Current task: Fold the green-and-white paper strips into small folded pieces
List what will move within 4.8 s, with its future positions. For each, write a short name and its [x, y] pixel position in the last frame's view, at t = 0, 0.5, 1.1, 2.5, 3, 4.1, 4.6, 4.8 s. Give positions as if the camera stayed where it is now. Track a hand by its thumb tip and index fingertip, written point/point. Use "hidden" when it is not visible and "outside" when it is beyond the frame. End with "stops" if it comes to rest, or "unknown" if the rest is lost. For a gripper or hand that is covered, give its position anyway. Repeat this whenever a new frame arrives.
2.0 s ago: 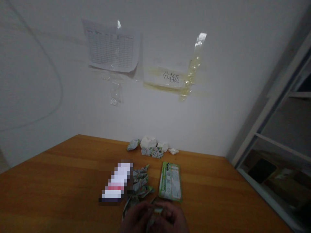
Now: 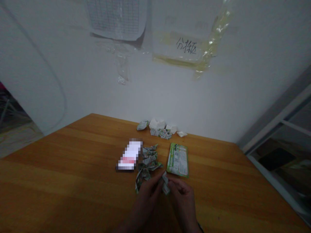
green-and-white folded paper: [166, 183] [164, 185] [170, 182] [167, 180] [168, 180] [167, 181] [167, 179] [168, 177]
left hand: [165, 182]/[169, 173] [161, 184]/[170, 174] [170, 197]/[172, 176] [165, 188]/[165, 173] [165, 185]/[166, 173] [162, 176]/[163, 170] [161, 182]/[164, 173] [159, 181]/[164, 180]
right hand: [169, 182]/[166, 179] [168, 184]/[163, 182] [166, 189]/[169, 175] [172, 187]/[169, 172] [169, 191]/[169, 171] [175, 179]/[172, 172] [170, 184]/[168, 175] [173, 183]/[171, 184]

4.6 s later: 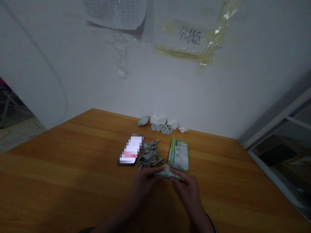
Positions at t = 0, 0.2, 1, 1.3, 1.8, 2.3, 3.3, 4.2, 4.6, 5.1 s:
green-and-white folded paper: [168, 173] [169, 171] [166, 174] [167, 172] [165, 173] [165, 174] [170, 179] [168, 188] [165, 181] [163, 181]
right hand: [171, 178]/[169, 170] [174, 177]/[172, 178] [173, 180]/[170, 173] [173, 178]/[171, 172] [168, 178]/[168, 171] [167, 180]/[167, 170] [170, 179]/[171, 181] [167, 183]/[166, 177] [170, 185]/[165, 173] [169, 184]/[163, 183]

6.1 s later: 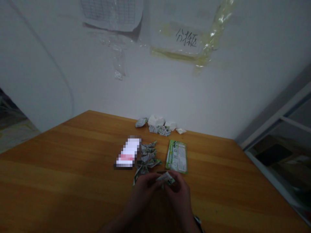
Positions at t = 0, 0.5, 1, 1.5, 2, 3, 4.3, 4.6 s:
green-and-white folded paper: [166, 179] [164, 179] [167, 184] [161, 185] [162, 185] [160, 185] [165, 180] [165, 181]
left hand: [164, 182]/[166, 179] [161, 181]/[162, 181] [165, 181]/[164, 171] [162, 179]/[163, 174] [163, 176]/[164, 176] [162, 182]/[164, 180] [163, 174]/[163, 176] [163, 175]/[161, 171]
right hand: [163, 184]/[166, 174] [165, 183]/[163, 180] [174, 181]/[166, 174] [166, 184]/[162, 174] [163, 182]/[162, 177] [165, 184]/[163, 178] [170, 180]/[170, 186] [170, 177]/[174, 176]

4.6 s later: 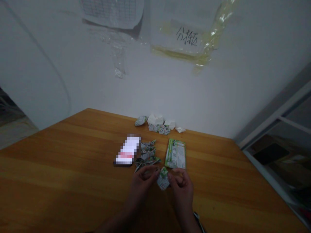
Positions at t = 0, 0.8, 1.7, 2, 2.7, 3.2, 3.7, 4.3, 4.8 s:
left hand: [162, 172]/[160, 169] [160, 168]/[162, 181] [160, 174]/[159, 174] [160, 170]/[162, 173] [163, 178]/[165, 187] [163, 178]/[166, 188] [162, 175]/[162, 188] stops

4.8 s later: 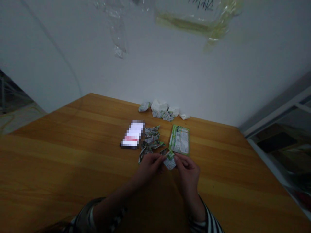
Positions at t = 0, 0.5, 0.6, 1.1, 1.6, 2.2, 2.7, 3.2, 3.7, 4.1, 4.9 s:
green-and-white folded paper: [170, 161] [166, 162] [165, 163] [162, 165] [161, 170] [168, 157] [168, 157] [171, 155] [169, 156] stops
left hand: [167, 155]/[164, 169] [166, 156]/[165, 146] [164, 153]/[163, 144] [164, 155]/[163, 145] [167, 160]/[170, 154] [165, 157]/[167, 157] [163, 161]/[170, 154] [164, 158]/[167, 155] [165, 157]/[166, 159] [166, 154]/[164, 157] [166, 157]/[166, 159]
right hand: [175, 157]/[175, 154] [164, 168]/[163, 153] [161, 170]/[163, 151] [169, 165]/[166, 157] [166, 168]/[163, 166] [173, 159]/[172, 159] [173, 163]/[172, 159] [174, 159]/[174, 159] [172, 161]/[171, 161] [172, 160]/[173, 165] [170, 160]/[168, 162]

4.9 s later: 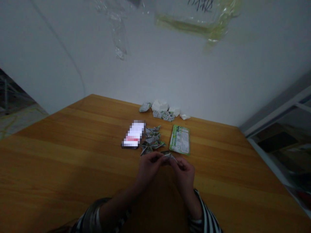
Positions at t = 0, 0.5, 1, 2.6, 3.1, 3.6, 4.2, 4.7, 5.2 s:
green-and-white folded paper: [169, 157] [171, 155] [169, 155] [166, 163] [164, 162] [167, 157] [168, 160] [163, 160] [164, 163]
left hand: [167, 157]/[166, 159] [168, 155]/[168, 157] [167, 156]/[167, 158] [170, 162]/[169, 158] [168, 164]/[167, 153] [167, 162]/[169, 162] [168, 162]/[167, 163] [164, 164]/[167, 155] [167, 158]/[168, 156]
right hand: [170, 160]/[169, 162] [174, 157]/[171, 157] [172, 157]/[172, 160] [170, 158]/[169, 153] [170, 158]/[167, 152] [168, 158]/[163, 158] [172, 158]/[163, 159] [162, 165]/[162, 153] [168, 160]/[165, 160]

